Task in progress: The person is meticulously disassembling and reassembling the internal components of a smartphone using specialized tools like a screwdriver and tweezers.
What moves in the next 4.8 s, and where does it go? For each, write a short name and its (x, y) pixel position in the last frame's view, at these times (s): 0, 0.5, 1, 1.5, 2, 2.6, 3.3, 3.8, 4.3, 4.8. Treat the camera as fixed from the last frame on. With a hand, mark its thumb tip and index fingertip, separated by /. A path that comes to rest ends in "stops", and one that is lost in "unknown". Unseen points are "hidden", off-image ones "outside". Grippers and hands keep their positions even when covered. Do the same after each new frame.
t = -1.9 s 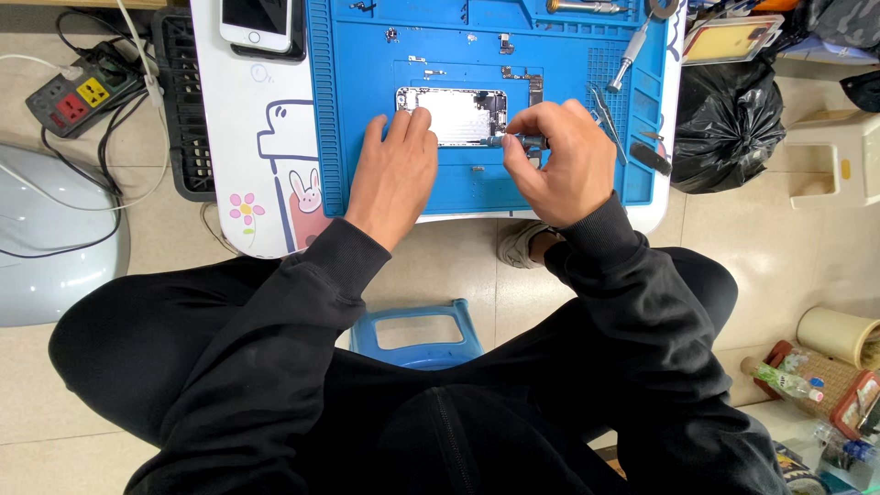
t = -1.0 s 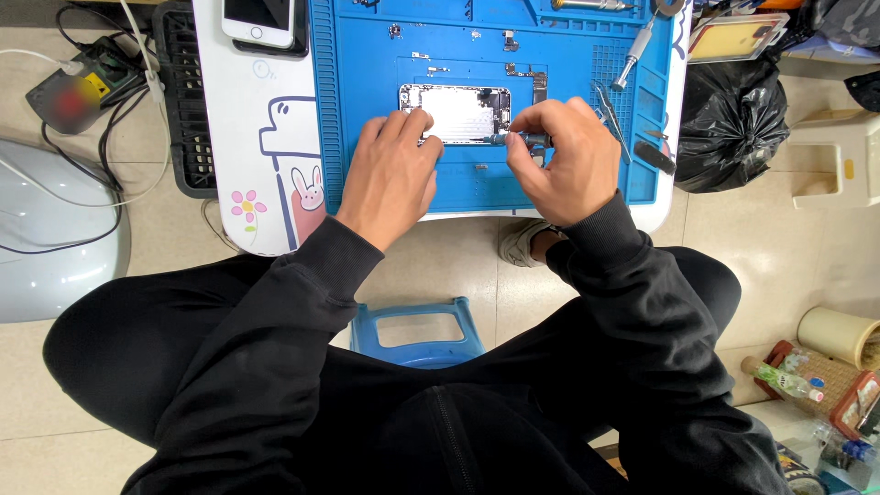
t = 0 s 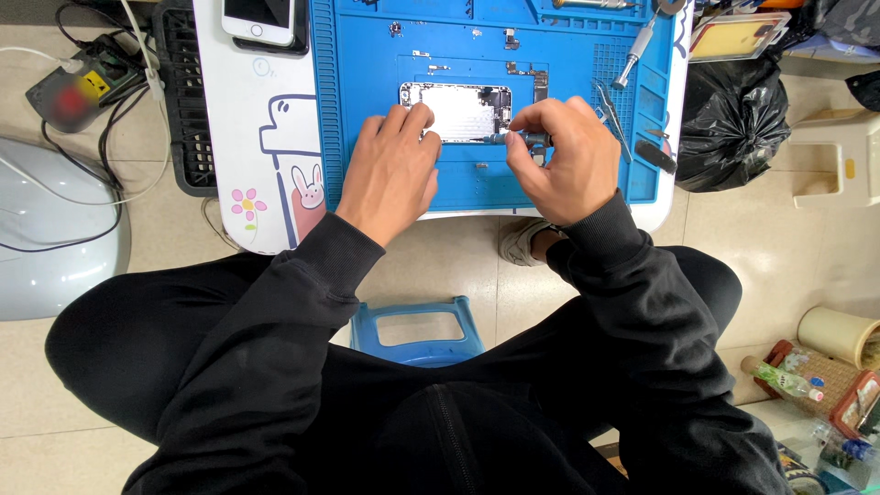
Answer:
light blue precision screwdriver: (516, 138) (518, 137) (517, 137) (519, 136) (517, 137) (528, 132) (561, 100) (555, 103) (501, 150) (486, 157)
left hand: (430, 170)/(427, 164) (429, 170)/(425, 163) (429, 170)/(427, 164) (427, 161)/(422, 159) (427, 159)/(427, 150) (428, 165)/(434, 148) (427, 164)/(428, 156) (432, 159)/(429, 159) (436, 147)/(433, 144) (441, 153)/(435, 135)
right hand: (510, 130)/(512, 132) (512, 129)/(515, 133) (513, 128)/(516, 132) (515, 126)/(517, 130) (511, 128)/(513, 132) (518, 122)/(521, 126) (561, 101)/(562, 94) (556, 104)/(555, 96) (500, 145)/(497, 145) (482, 151)/(480, 153)

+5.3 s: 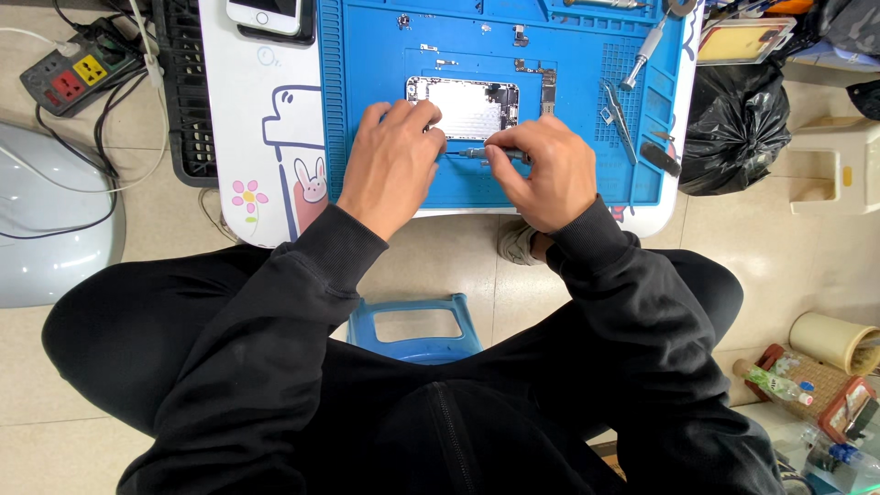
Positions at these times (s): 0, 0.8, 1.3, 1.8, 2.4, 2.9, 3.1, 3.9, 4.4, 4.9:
light blue precision screwdriver: (495, 153) (495, 154) (497, 153) (523, 141) (534, 135) (667, 47) (711, 23) (680, 49) stops
curved metal tweezers: (622, 122) (622, 122) (622, 122) (622, 122) (622, 122) (622, 122) (622, 122) (622, 122) (626, 122) (609, 102)
left hand: (446, 157)/(441, 136) (456, 151)/(445, 138) (443, 149)/(439, 138) (440, 151)/(437, 140) (441, 154)/(437, 150) (435, 147)/(441, 140) (460, 139)/(453, 134) (488, 161)/(479, 148) (514, 172)/(485, 140) (512, 174)/(491, 127)
right hand: (493, 145)/(491, 149) (491, 142)/(490, 148) (491, 144)/(490, 148) (516, 128)/(512, 137) (524, 123)/(518, 131) (658, 59)/(652, 45) (710, 48)/(705, 47) (664, 66)/(667, 84) (616, 113)/(640, 120) (610, 96)/(611, 98)

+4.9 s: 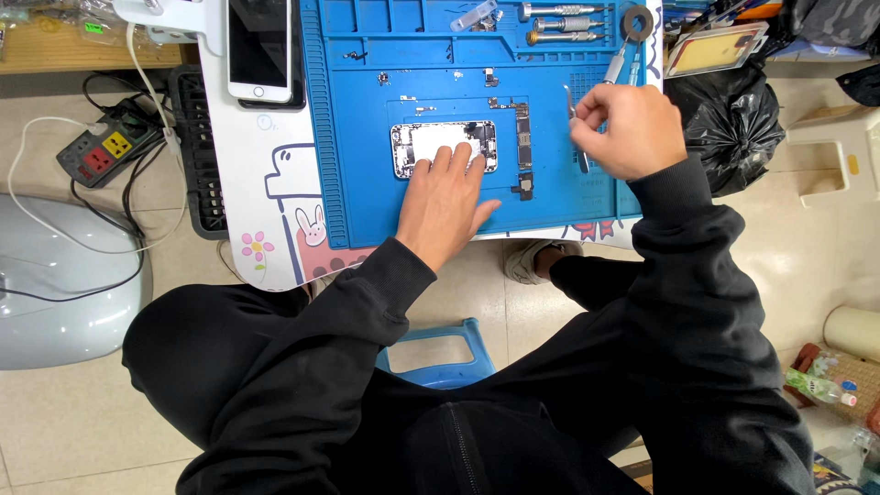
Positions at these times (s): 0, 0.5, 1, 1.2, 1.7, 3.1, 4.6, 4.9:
curved metal tweezers: (576, 129) (521, 153) (521, 154) (520, 152) (510, 150) (481, 160) (461, 178) (461, 179)
small black phone component: hidden hidden hidden hidden (460, 145) hidden (427, 188) (427, 188)
left hand: (497, 202)/(472, 162) (493, 206)/(479, 164) (491, 207)/(479, 165) (490, 200)/(473, 166) (466, 157)/(452, 152) (439, 171)/(434, 165) (411, 182)/(403, 143) (412, 182)/(403, 141)
right hand: (580, 122)/(583, 124) (524, 149)/(530, 158) (523, 150)/(527, 162) (523, 146)/(525, 158) (521, 151)/(507, 164) (483, 159)/(486, 158) (460, 180)/(457, 177) (460, 180)/(458, 177)

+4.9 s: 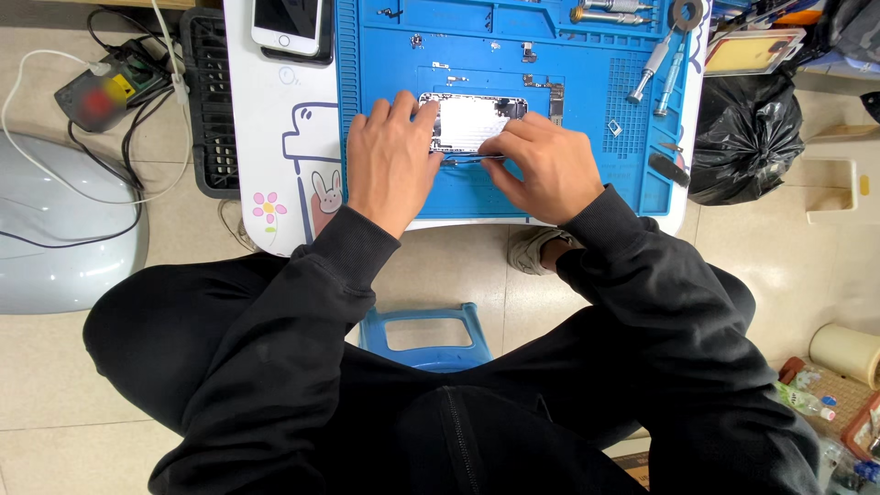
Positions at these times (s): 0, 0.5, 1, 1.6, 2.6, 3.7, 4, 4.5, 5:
light blue precision screwdriver: (671, 77) (671, 77) (671, 77) (671, 77) (671, 77) (671, 77) (674, 73) (673, 68) (579, 116)
curved metal tweezers: (490, 155) (499, 151) (496, 152) (489, 155) (638, 92) (637, 113) stops
left hand: (436, 154)/(431, 110) (437, 155)/(432, 112) (438, 155)/(432, 113) (433, 149)/(430, 114) (459, 149)/(449, 115) (510, 180)/(503, 136) stops
right hand: (487, 156)/(486, 153) (497, 149)/(496, 149) (494, 152)/(493, 154) (486, 153)/(486, 153) (642, 94)/(641, 97) (694, 77)/(695, 85) (661, 77)/(672, 90) (663, 78)/(670, 74) (567, 119)/(567, 117)

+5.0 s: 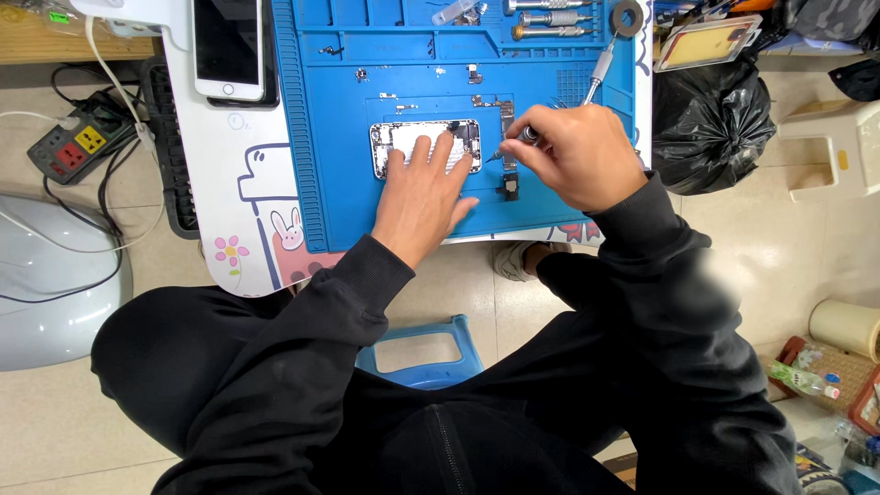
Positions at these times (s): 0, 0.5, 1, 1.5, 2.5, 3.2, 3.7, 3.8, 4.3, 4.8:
light blue precision screwdriver: (514, 143) (503, 142) (505, 140) (485, 138) (479, 140) (486, 146) (491, 149) (492, 148) (498, 146) (504, 145)
right hand: (514, 140)/(514, 138) (499, 139)/(502, 136) (500, 140)/(503, 135) (485, 133)/(490, 129) (487, 146)/(484, 136) (479, 135)/(524, 149) (503, 150)/(517, 137) (505, 154)/(512, 132) (486, 145)/(499, 124) (499, 143)/(501, 125)

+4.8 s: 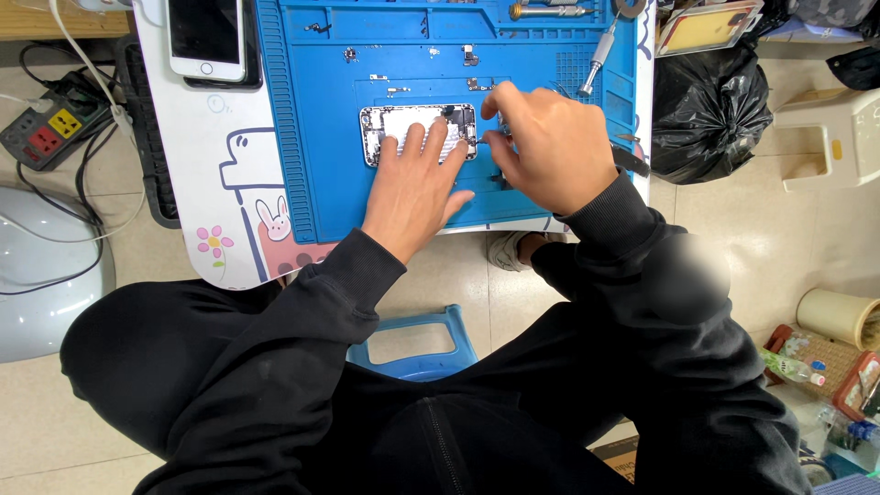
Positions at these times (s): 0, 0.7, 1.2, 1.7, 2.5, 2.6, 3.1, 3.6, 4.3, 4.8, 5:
light blue precision screwdriver: (500, 131) (502, 130) (491, 126) (484, 124) (497, 126) stops
right hand: (495, 129)/(497, 110) (497, 128)/(497, 112) (487, 112)/(496, 115) (485, 126)/(485, 112) (486, 119)/(497, 106) (498, 125)/(495, 105) (487, 126)/(494, 108) (483, 121)/(499, 112) (485, 122)/(495, 119) (494, 134)/(488, 109) (487, 129)/(493, 112)

